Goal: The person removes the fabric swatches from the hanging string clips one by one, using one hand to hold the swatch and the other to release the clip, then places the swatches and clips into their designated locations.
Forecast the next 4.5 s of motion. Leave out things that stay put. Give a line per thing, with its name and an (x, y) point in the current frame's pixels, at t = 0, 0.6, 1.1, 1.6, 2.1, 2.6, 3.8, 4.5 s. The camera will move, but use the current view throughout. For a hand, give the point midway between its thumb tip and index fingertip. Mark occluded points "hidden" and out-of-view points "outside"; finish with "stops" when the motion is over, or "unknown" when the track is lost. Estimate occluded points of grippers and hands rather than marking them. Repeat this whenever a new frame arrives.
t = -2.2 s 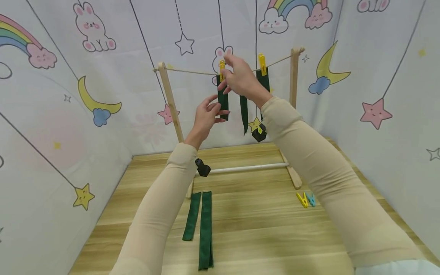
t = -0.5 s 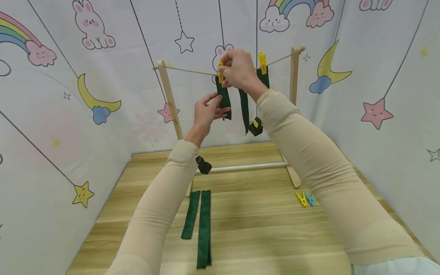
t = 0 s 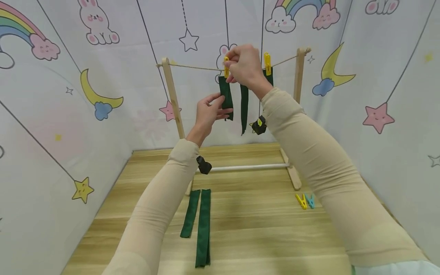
short green fabric swatch: (226, 98) (222, 102) (220, 104) (218, 109) (219, 123) (219, 140) (220, 184) (224, 201)
yellow clothespin: (227, 67) (228, 60) (231, 57) (242, 76) (259, 102) (268, 130) (286, 188) (291, 200)
left hand: (221, 95) (216, 99) (213, 100) (212, 105) (212, 117) (211, 133) (213, 175) (218, 190)
right hand: (220, 63) (221, 57) (226, 57) (238, 72) (253, 99) (262, 126) (278, 181) (284, 193)

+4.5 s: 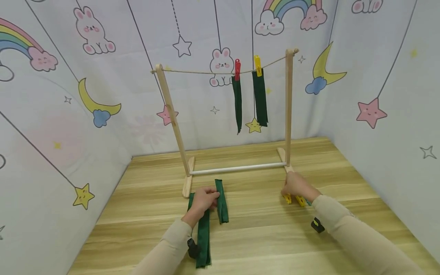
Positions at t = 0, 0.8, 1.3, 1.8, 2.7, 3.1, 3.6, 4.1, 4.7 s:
short green fabric swatch: (222, 201) (219, 210) (217, 212) stops
left hand: (215, 191) (212, 200) (210, 197) (209, 198) (209, 194) (209, 178) (212, 152) (216, 126) (222, 107)
right hand: (281, 191) (283, 192) (283, 192) (283, 193) (281, 188) (277, 169) (276, 136) (265, 109) (246, 74)

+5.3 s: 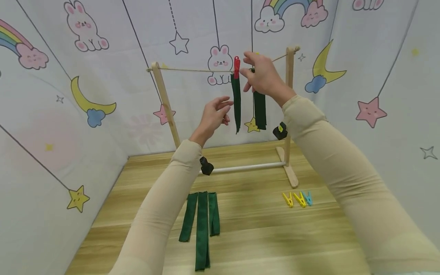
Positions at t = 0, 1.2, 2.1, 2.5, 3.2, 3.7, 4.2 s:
narrow tapered green fabric swatch: (237, 104) (239, 104) (237, 106) (234, 110) (223, 117) (222, 132) (223, 152)
red clothespin: (236, 67) (238, 68) (239, 67) (238, 58) (246, 67) (260, 98) (265, 127)
left hand: (226, 102) (233, 95) (231, 97) (229, 100) (218, 106) (215, 118) (216, 138)
right hand: (236, 64) (231, 64) (229, 61) (230, 55) (239, 64) (253, 95) (259, 123)

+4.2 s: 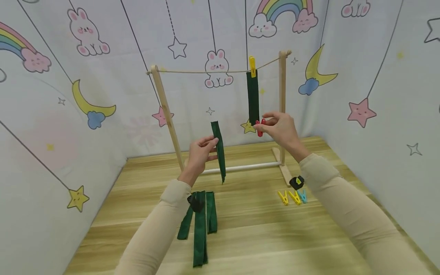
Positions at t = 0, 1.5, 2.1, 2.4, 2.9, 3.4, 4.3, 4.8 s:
narrow tapered green fabric swatch: (220, 151) (223, 195) (224, 212) (224, 215) stops
red clothespin: (261, 128) (271, 192) (275, 199) stops
left hand: (213, 138) (217, 180) (218, 198) (215, 200) (217, 199) (218, 200) (216, 187) (219, 160)
right hand: (254, 123) (261, 184) (267, 194) (266, 194) (265, 193) (268, 194) (264, 179) (262, 148)

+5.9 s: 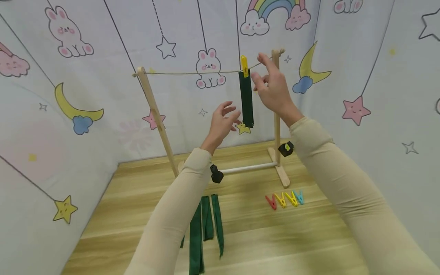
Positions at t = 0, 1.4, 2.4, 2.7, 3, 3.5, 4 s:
wide green fabric swatch: (247, 99) (246, 99) (242, 106) (242, 110) (238, 119) (235, 134) (239, 154)
yellow clothespin: (245, 66) (247, 65) (248, 56) (251, 57) (259, 65) (271, 96) (284, 126)
left hand: (232, 107) (241, 97) (237, 104) (237, 109) (231, 116) (227, 127) (232, 146)
right hand: (249, 65) (241, 58) (243, 50) (246, 52) (253, 61) (265, 90) (276, 121)

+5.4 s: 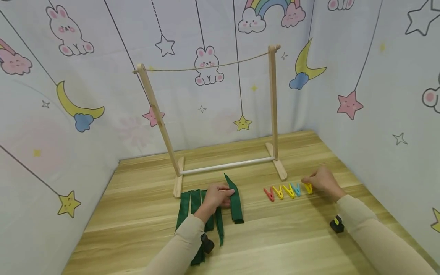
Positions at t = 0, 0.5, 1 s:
wide green fabric swatch: (235, 199) (235, 207) (232, 212)
left hand: (229, 188) (227, 201) (226, 199)

